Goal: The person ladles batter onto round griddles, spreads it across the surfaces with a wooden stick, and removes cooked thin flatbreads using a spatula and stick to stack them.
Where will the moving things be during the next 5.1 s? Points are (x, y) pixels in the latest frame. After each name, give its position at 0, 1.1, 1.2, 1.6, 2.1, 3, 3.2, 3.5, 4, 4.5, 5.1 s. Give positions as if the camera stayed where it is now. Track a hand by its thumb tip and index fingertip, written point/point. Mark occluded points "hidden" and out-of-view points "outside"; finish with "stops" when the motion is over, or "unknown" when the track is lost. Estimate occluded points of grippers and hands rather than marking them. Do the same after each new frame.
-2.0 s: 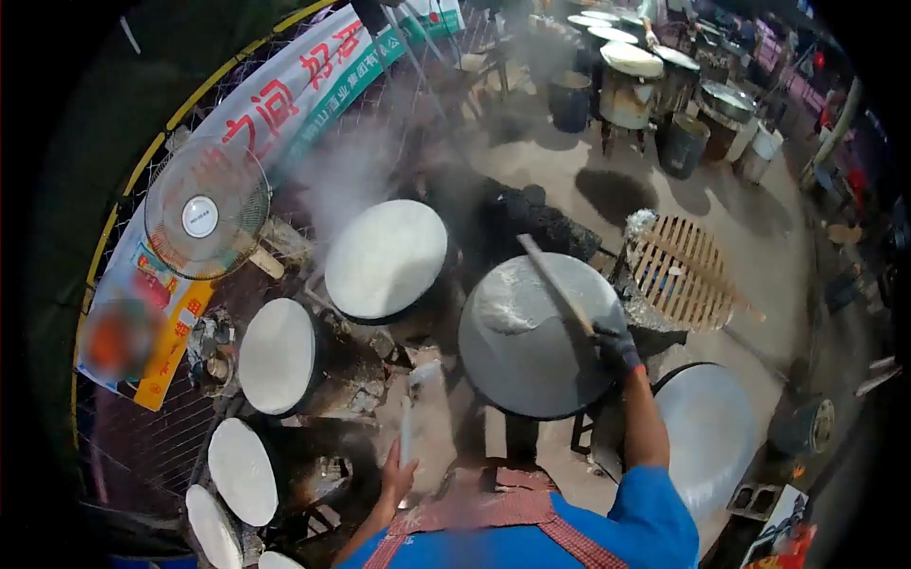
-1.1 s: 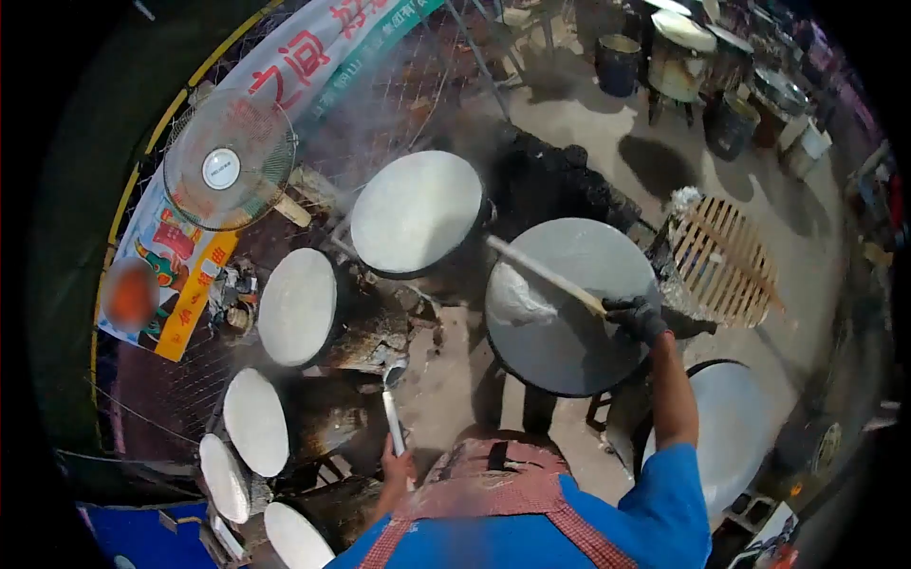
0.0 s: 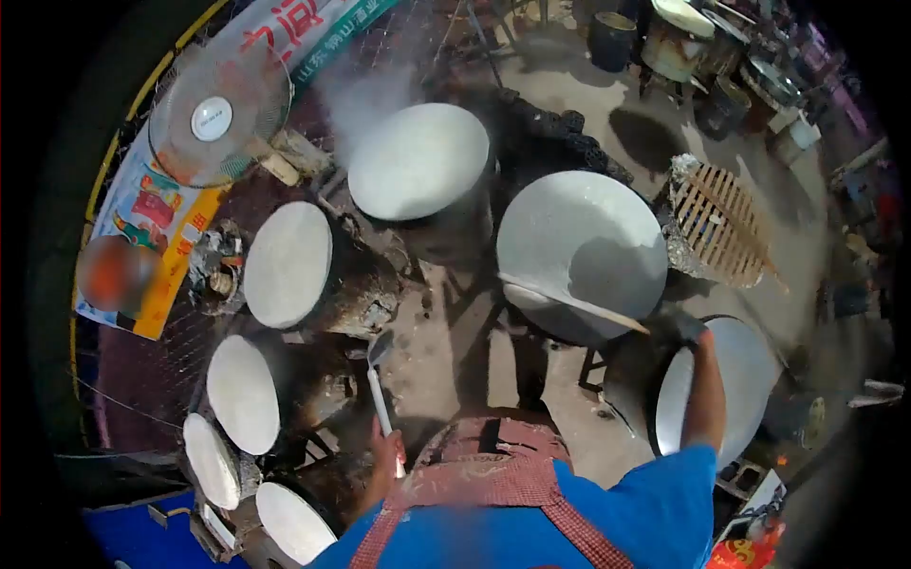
metal ladle with white handle: (380, 398) (340, 403) (344, 404) (386, 397) (427, 390) (398, 389) (396, 390) (412, 366) (514, 298) (460, 349) (390, 436)
long flat wooden stick: (576, 303) (602, 349) (601, 335) (595, 312) (601, 335) (583, 306) (640, 291) (609, 301) (612, 340) (588, 296) (493, 345)
left hand: (398, 433)/(379, 410) (345, 442)/(354, 423) (347, 442)/(356, 423) (379, 431)/(385, 433) (419, 425)/(424, 421) (396, 418)/(391, 429) (392, 417)/(391, 426) (408, 387)/(416, 383) (525, 328)/(516, 321) (440, 377)/(461, 368) (398, 449)/(404, 456)
right hand: (667, 314)/(663, 308) (578, 411)/(580, 406) (574, 396)/(579, 392) (592, 380)/(599, 375) (609, 391)/(618, 382) (585, 368)/(588, 359) (626, 351)/(627, 343) (631, 349)/(638, 338) (605, 387)/(609, 382) (578, 404)/(598, 395) (545, 405)/(543, 395)

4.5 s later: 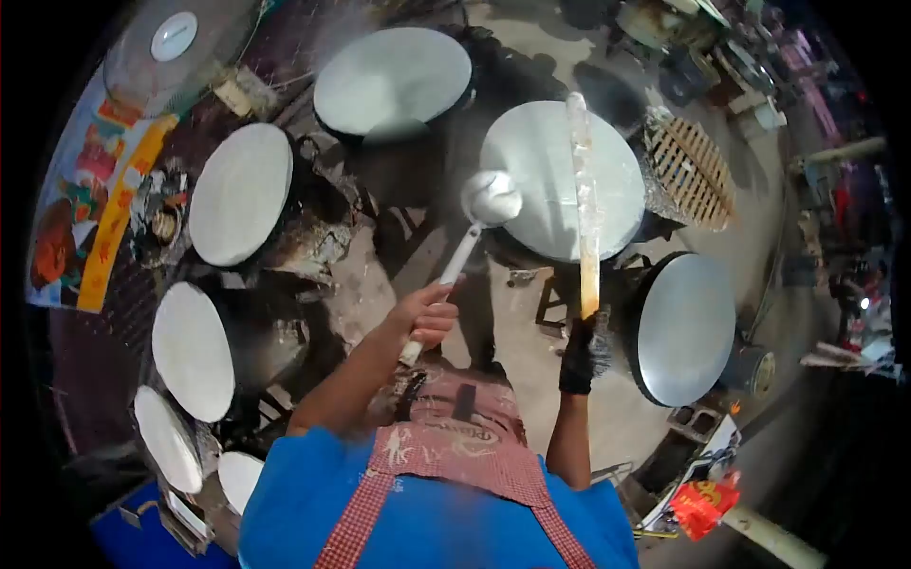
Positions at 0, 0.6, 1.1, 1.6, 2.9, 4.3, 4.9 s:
metal ladle with white handle: (461, 256) (376, 368) (321, 507) (352, 528) (403, 554) (375, 557) (374, 557)
long flat wooden stick: (585, 211) (479, 263) (253, 327) (249, 418) (262, 454) (265, 552) (273, 550)
thin round flatbread: (242, 481) (242, 481) (242, 481) (242, 481) (242, 481) (242, 481) (271, 516)
left hand: (440, 288)/(460, 279) (385, 384)/(394, 392) (340, 514)/(342, 514) (370, 530)/(364, 526) (417, 554)/(407, 547) (380, 553)/(369, 552) (376, 552)/(367, 552)
right hand: (576, 321)/(596, 312) (536, 327)/(532, 317) (338, 349)/(334, 336) (272, 386)/(271, 362) (277, 419)/(268, 406) (242, 519)/(237, 520) (244, 516)/(239, 516)

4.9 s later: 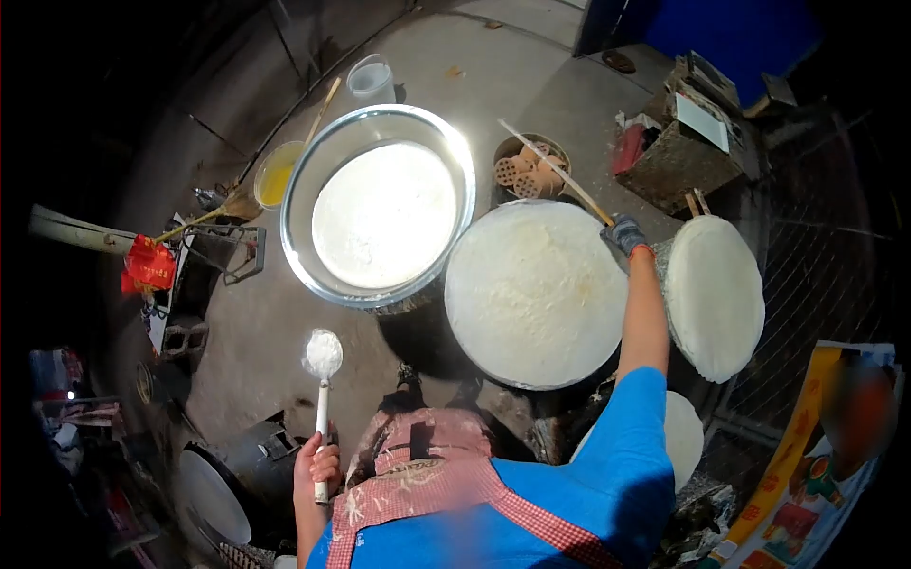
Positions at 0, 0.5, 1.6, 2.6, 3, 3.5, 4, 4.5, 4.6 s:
metal ladle with white handle: (322, 405) (313, 390) (347, 366) (338, 341) (331, 258) (282, 233) (117, 112) (252, 189) (293, 240)
long flat wooden stick: (558, 172) (561, 154) (850, 217) (631, 246) (381, 255) (345, 281) (270, 74) (359, 266) (388, 302)
thin round flatbread: (537, 293) (541, 295) (791, 334) (717, 300) stops
left hand: (316, 435)/(328, 424) (304, 415)/(318, 404) (331, 388)/(347, 382) (329, 369)/(344, 366) (328, 273)/(328, 275) (283, 233)/(284, 243) (113, 148)/(136, 126) (230, 238)/(247, 222) (270, 265)/(285, 262)
right hand: (602, 233)/(614, 221) (621, 242)/(634, 226) (861, 338)/(871, 321) (632, 332)/(642, 325) (411, 270)/(423, 273) (350, 324)/(371, 322) (282, 231)/(298, 223) (348, 370)/(369, 359) (376, 391)/(398, 384)

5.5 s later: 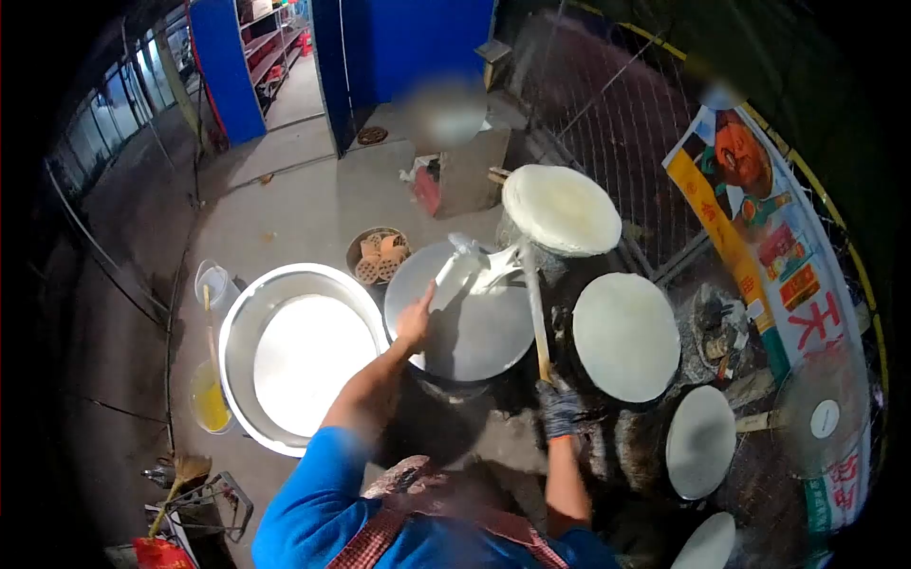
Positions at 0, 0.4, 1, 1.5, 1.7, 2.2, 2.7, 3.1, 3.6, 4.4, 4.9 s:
metal ladle with white handle: (440, 284) (414, 233) (363, 365) (365, 370) (352, 382) (344, 409) (340, 427) (336, 437) (329, 457) (311, 468) (280, 468)
long flat wooden stick: (537, 313) (511, 309) (514, 326) (451, 297) (494, 288) (455, 304) (482, 305) (483, 322) (458, 269) (501, 363) (421, 377)
left hand: (428, 315)/(434, 283) (411, 285)/(401, 252) (353, 416)/(346, 387) (360, 423)/(350, 395) (360, 434)/(345, 409) (367, 451)/(343, 431) (370, 465)/(344, 449) (369, 470)/(342, 458) (366, 487)/(337, 476) (340, 502)/(316, 485) (297, 502)/(284, 480)
right hand: (534, 382)/(538, 369) (509, 348)/(508, 346) (501, 351)/(501, 344) (492, 345)/(489, 341) (505, 341)/(504, 337) (511, 340)/(507, 334) (517, 318)/(509, 314) (521, 329)/(512, 327) (511, 299)/(504, 302) (554, 361)/(549, 359) (450, 437)/(459, 426)

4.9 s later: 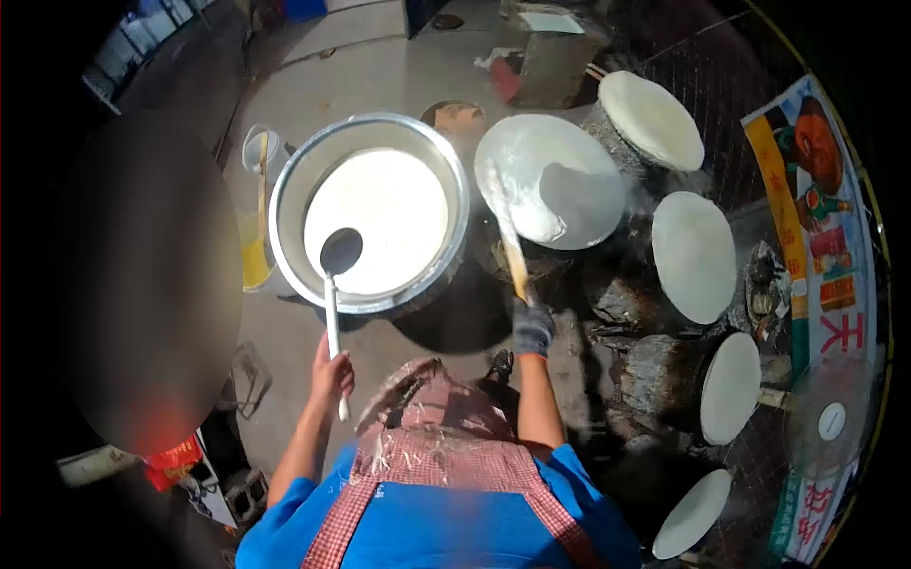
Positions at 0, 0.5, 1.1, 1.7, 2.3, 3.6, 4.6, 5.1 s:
metal ladle with white handle: (332, 316) (335, 334) (392, 313) (440, 301) (410, 289) (497, 223) (604, 312) (658, 303)
long flat wooden stick: (507, 235) (566, 247) (554, 245) (614, 190) (592, 222) (556, 229) (728, 308) (719, 364)
left hand: (346, 358)/(333, 332) (340, 382)/(344, 373) (385, 357)/(395, 346) (439, 338)/(435, 349) (408, 321)/(402, 333) (500, 248)/(495, 252) (586, 325)/(589, 341) (643, 312)/(642, 320)
right hand: (525, 304)/(535, 295) (562, 308)/(567, 307) (575, 284)/(582, 282) (619, 240)/(621, 241) (574, 275)/(576, 270) (570, 314)/(579, 295) (694, 355)/(693, 359) (676, 401)/(680, 402)

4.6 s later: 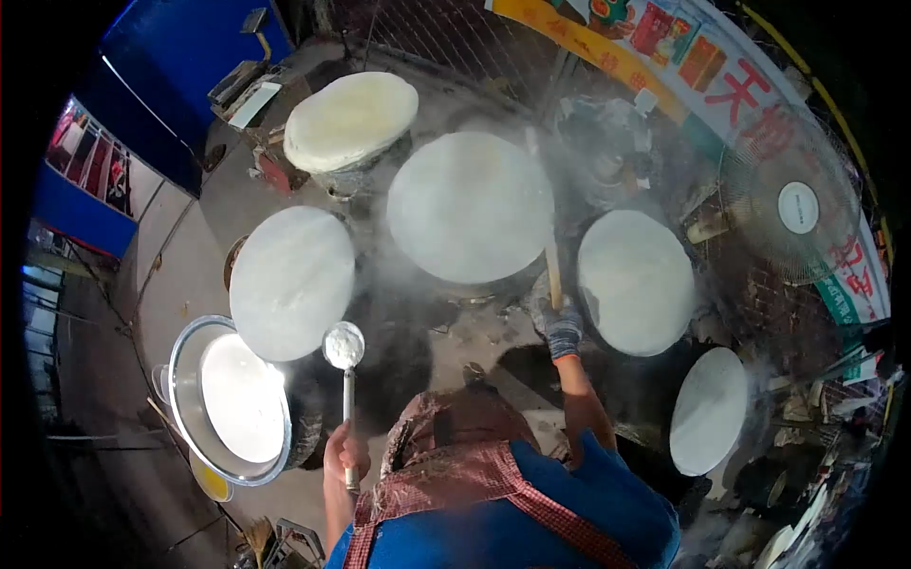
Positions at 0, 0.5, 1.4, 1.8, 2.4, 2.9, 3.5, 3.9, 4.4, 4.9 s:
metal ladle with white handle: (349, 398) (388, 347) (473, 388) (436, 416) (412, 420) (318, 427) (319, 430) (331, 423) (333, 385) (333, 381)
long flat wooden stick: (545, 220) (594, 275) (569, 264) (564, 252) (674, 145) (411, 53) (406, 2) (408, 58) (421, 106) (404, 113)
thin round flatbread: (635, 282) (635, 282) (635, 282) (640, 284) (697, 247) (552, 156) (319, 61) (344, 121) stops
left hand: (341, 423)/(344, 440) (374, 373)/(368, 390) (451, 417)/(460, 418) (426, 440)/(444, 430) (406, 446)/(413, 443) (326, 453)/(328, 441) (332, 450)/(340, 461) (346, 444)/(358, 455) (341, 414)/(344, 395) (339, 408)/(347, 386)
right hand: (542, 304)/(550, 304) (569, 355)/(578, 350) (598, 325)/(608, 320) (607, 306)/(616, 298) (720, 228)/(730, 221) (489, 75)/(502, 59) (384, 21)/(384, 30) (397, 91)/(398, 99) (471, 131)/(476, 125) (479, 129)/(481, 115)

